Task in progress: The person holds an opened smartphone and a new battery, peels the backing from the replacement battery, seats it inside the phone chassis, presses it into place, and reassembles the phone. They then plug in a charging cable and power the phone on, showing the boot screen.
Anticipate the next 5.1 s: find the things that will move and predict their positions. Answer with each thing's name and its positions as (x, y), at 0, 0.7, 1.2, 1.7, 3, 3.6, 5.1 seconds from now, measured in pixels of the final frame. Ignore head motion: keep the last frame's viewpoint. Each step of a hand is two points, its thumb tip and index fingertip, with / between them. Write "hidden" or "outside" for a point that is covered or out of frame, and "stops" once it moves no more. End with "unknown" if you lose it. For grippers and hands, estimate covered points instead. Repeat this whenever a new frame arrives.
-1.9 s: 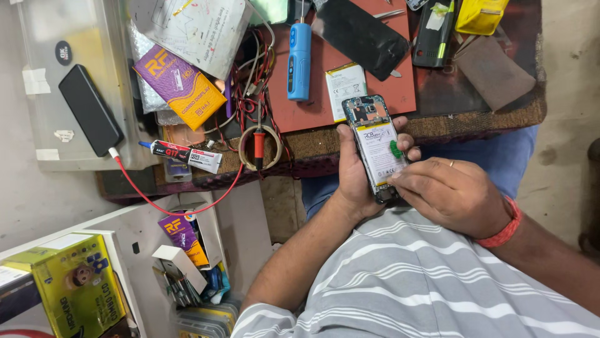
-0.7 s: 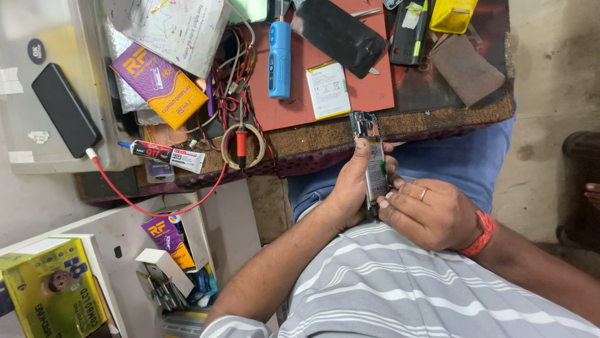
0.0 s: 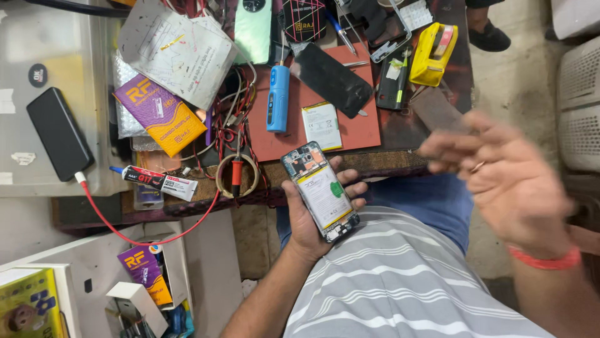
opened smartphone with exposed battery: (321, 192) (235, 328) (270, 238) (256, 254) (307, 251) (261, 250) (111, 235)
black phone-shaped panel: (331, 79) (331, 79) (336, 88) (327, 116) stops
blue electric rotary tool: (277, 98) (277, 98) (277, 98) (285, 117) (273, 151) stops
worn white printed paper: (178, 52) (178, 52) (178, 52) (178, 52) (178, 52) (178, 52) (133, 128)
purple and orange RF box: (160, 114) (160, 114) (160, 114) (160, 114) (160, 114) (160, 114) (188, 145)
left hand: (281, 182)/(340, 162) (191, 325)/(248, 292) (236, 238)/(278, 213) (228, 257)/(263, 229) (285, 253)/(314, 231) (242, 256)/(265, 226) (127, 240)/(107, 220)
right hand: (441, 170)/(462, 153) (294, 250)/(298, 214) (310, 147)/(316, 134) (245, 197)/(245, 175) (380, 209)/(379, 206) (305, 198)/(303, 190) (160, 172)/(146, 147)

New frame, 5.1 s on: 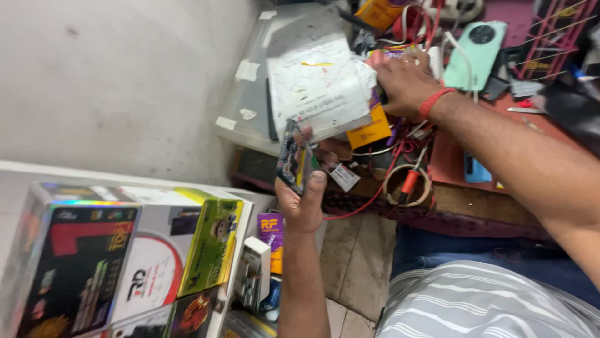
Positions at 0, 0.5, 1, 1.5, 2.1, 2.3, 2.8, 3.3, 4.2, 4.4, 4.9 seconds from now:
opened smartphone with exposed battery: (295, 158) (353, 146) (573, 263) outside outside outside outside outside outside outside outside
black and yellow MEIBO card: hidden (498, 37) outside outside outside outside outside outside outside outside outside
worn white printed paper: (317, 80) (368, 97) stops
purple and orange RF box: (367, 117) (380, 150) stops
left hand: (318, 175)/(298, 135) (366, 159)/(368, 138) (506, 239)/(577, 215) outside outside outside outside outside outside outside outside
right hand: (365, 111)/(367, 67) (503, 50)/(494, 55) outside outside outside outside outside outside outside outside outside

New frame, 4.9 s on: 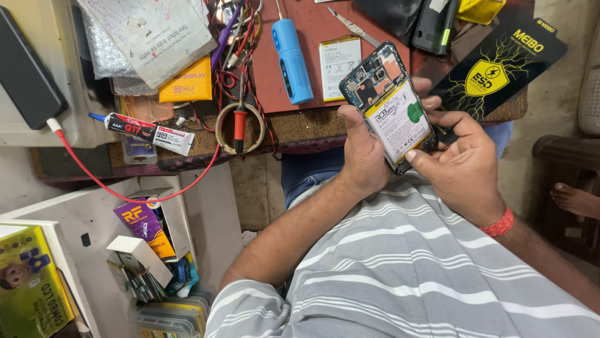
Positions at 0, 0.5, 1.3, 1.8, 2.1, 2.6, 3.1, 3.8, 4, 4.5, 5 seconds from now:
opened smartphone with exposed battery: (389, 108) (395, 113) (398, 155) (389, 184) (375, 140) (382, 41) (411, 71) (397, 79) (397, 85) (397, 96) (406, 106)
black and yellow MEIBO card: (489, 76) (499, 82) (493, 132) (478, 160) (474, 109) outside (546, 28) (468, 93) (500, 72) (511, 89) (499, 116)
left hand: (338, 113)/(413, 88) (343, 116)/(421, 97) (348, 152)/(422, 137) (342, 182)/(414, 160) (318, 130)/(395, 120) (369, 14)/(403, 4) (438, 62)/(424, 32) (423, 71)/(421, 48) (419, 79)/(418, 63) (370, 73)/(413, 69) (356, 88)/(433, 81)
right hand: (413, 153)/(426, 121) (416, 160)/(432, 126) (434, 185)/(434, 167) (425, 210)/(425, 193) (424, 165)/(416, 150) (478, 40)/outside (487, 67)/(488, 62) (442, 81)/(451, 74) (438, 88)/(453, 68) (441, 102)/(452, 81) (444, 117)/(453, 103)

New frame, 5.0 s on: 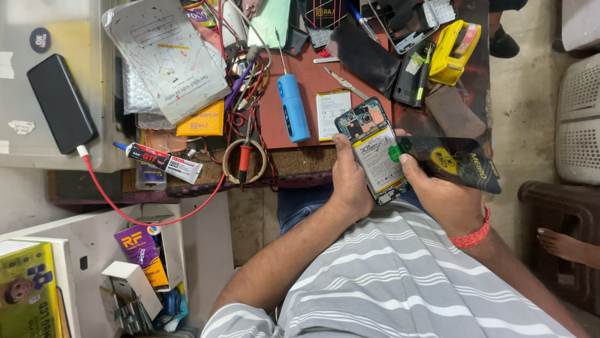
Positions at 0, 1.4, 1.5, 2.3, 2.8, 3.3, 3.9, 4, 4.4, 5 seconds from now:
opened smartphone with exposed battery: (373, 150) (396, 166) (400, 140) (393, 122) (373, 144) (369, 153) (371, 158) (371, 160) (368, 162) (360, 167)
black and yellow MEIBO card: (447, 161) (484, 128) (495, 123) (480, 147) (476, 127) (421, 109) (407, 116) (408, 113) (401, 110) (407, 116)
left hand: (331, 134)/(395, 131) (361, 131)/(405, 143) (359, 125)/(391, 125) (383, 116)/(374, 105) (366, 132)/(359, 117) (365, 140)/(357, 122) (371, 147)/(363, 130) (372, 148)/(364, 130) (371, 153)/(358, 122) (361, 157)/(351, 130)
right hand: (403, 161)/(410, 149) (443, 131)/(452, 118) (455, 120)/(461, 111) (443, 157)/(445, 140) (433, 140)/(438, 134) (395, 127)/(396, 115) (392, 131)/(393, 124) (391, 129)/(393, 122) (378, 128)/(385, 120) (376, 143)/(383, 129)

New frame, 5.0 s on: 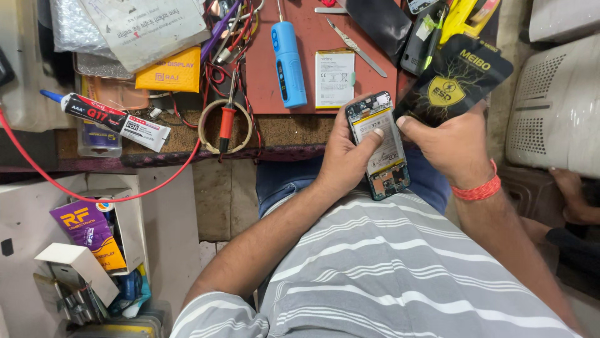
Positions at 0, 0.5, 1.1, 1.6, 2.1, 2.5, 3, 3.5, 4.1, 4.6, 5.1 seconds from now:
opened smartphone with exposed battery: (377, 146) (378, 151) (393, 144) (381, 139) (377, 140) (377, 146) (380, 158) (382, 155) (381, 148) (383, 156) (395, 169)
black and yellow MEIBO card: (450, 88) (458, 112) (468, 124) (442, 132) (441, 129) (442, 120) (447, 128) (450, 128) (448, 129) (449, 129) (458, 137)
left hand: (379, 133)/(371, 99) (375, 130)/(374, 106) (364, 107)/(391, 88) (339, 100)/(391, 93) (340, 101)/(391, 95) (336, 107)/(380, 100) (340, 116)/(394, 113) (347, 114)/(394, 112) (347, 106)/(392, 107) (346, 115)/(394, 115) (355, 127)/(404, 125)
right hand: (404, 118)/(415, 102) (410, 140)/(415, 119) (424, 135)/(428, 124) (406, 129)/(415, 123) (407, 135)/(418, 124) (405, 134)/(419, 121) (416, 149)/(418, 132) (412, 146)/(419, 131) (405, 136)/(413, 125) (410, 145)/(417, 128) (425, 156)/(423, 146)

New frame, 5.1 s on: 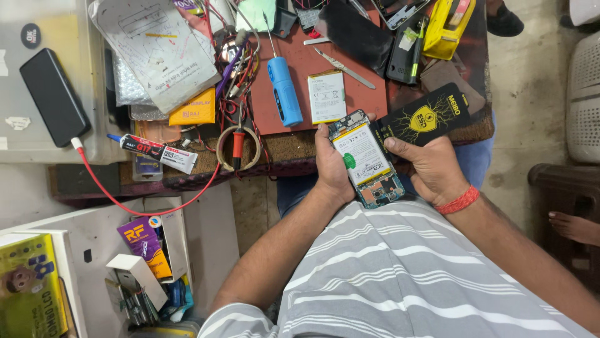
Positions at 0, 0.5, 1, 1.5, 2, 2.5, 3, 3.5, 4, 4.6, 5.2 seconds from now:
opened smartphone with exposed battery: (366, 159) (367, 163) (359, 154) (355, 153) (360, 148) (358, 149) (368, 146) (372, 150) (355, 138) (307, 116) (314, 103)
black and yellow MEIBO card: (422, 119) (420, 126) (412, 140) (418, 125) (415, 136) (422, 111) (424, 131) (437, 116) (408, 87) (335, 44) (350, 28)
clear plastic bottle with label: hidden hidden hidden hidden hidden hidden hidden hidden outside outside (485, 40)
left hand: (321, 123)/(367, 115) (322, 124)/(372, 118) (319, 120)/(363, 113) (313, 117)/(364, 111) (317, 116)/(367, 105) (313, 115)/(369, 108) (324, 114)/(377, 103) (327, 115)/(383, 107) (305, 105)/(354, 89) (244, 92)/(289, 71) (247, 84)/(305, 58)
right hand: (391, 142)/(390, 133) (394, 144)/(389, 138) (382, 150)/(388, 135) (389, 147)/(387, 132) (382, 143)/(392, 127) (383, 137)/(386, 115) (388, 135)/(397, 120) (393, 132)/(399, 117) (371, 115)/(379, 103) outside (461, 47)/outside

